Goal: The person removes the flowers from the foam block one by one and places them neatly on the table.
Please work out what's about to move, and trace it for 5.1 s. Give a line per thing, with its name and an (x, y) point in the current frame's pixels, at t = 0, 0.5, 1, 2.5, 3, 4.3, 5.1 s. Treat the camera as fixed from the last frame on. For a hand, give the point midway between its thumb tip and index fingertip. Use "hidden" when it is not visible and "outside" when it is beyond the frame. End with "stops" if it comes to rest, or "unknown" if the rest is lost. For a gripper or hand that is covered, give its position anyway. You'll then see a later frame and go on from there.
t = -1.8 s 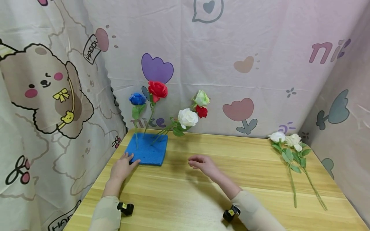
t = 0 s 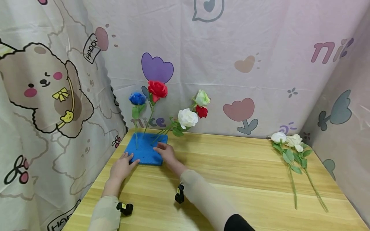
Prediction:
white rose: (179, 125) (179, 125) (179, 125) (179, 127) (176, 119) (193, 112) (214, 112)
right hand: (151, 146) (149, 143) (149, 140) (149, 140) (148, 137) (162, 138) (184, 145)

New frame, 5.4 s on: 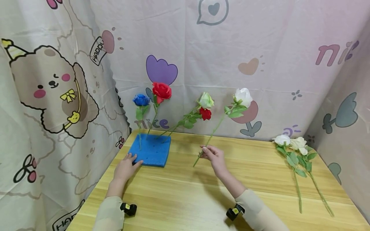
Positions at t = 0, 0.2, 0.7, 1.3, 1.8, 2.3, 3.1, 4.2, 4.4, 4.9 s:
white rose: (226, 116) (230, 117) (244, 127) (261, 138) (264, 147) (268, 154) (269, 159) stops
right hand: (198, 149) (204, 153) (223, 161) (245, 169) (257, 176) (267, 181) (274, 188) (275, 181) (272, 176) (253, 166)

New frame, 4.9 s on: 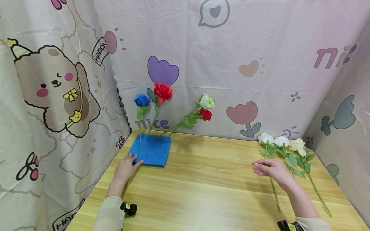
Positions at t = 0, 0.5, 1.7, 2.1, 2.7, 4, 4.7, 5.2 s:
blue rose: (140, 116) (140, 116) (140, 116) (140, 116) (140, 116) (140, 116) (143, 118) (132, 130)
right hand: (252, 166) (226, 159) (176, 151) (163, 149) (150, 148) (134, 144) (135, 145) (132, 147)

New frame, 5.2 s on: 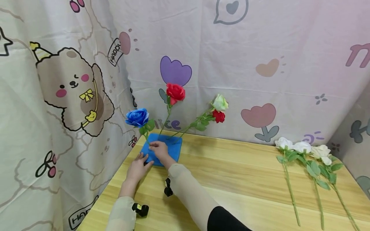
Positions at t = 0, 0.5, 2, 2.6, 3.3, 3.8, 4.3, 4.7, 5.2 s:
blue rose: (144, 130) (156, 126) (178, 131) (194, 131) (215, 131) (229, 131) (250, 134) (260, 139) (270, 145)
right hand: (144, 147) (145, 146) (155, 150) (166, 154) (185, 153) (202, 155) (224, 159) (236, 164) (251, 170)

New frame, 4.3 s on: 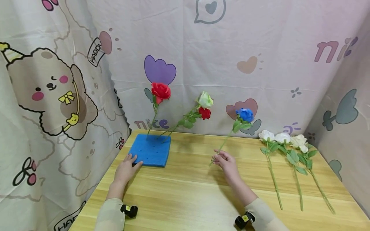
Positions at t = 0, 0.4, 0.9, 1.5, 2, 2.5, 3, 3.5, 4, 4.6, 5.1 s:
blue rose: (234, 129) (244, 133) (253, 138) (255, 147) (252, 149) stops
right hand: (211, 154) (222, 158) (237, 163) (247, 168) (249, 170) (253, 170) (259, 173) (261, 172) (248, 164) (220, 157) (198, 153)

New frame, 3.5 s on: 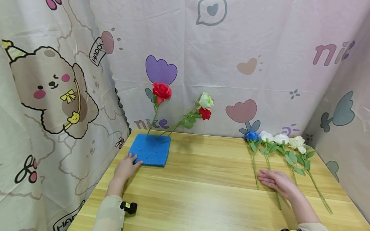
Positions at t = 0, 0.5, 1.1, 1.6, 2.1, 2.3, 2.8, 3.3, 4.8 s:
right hand: (260, 172) (248, 164) (219, 157) (198, 153) (180, 149) (173, 148) (165, 142) (164, 139) (162, 136)

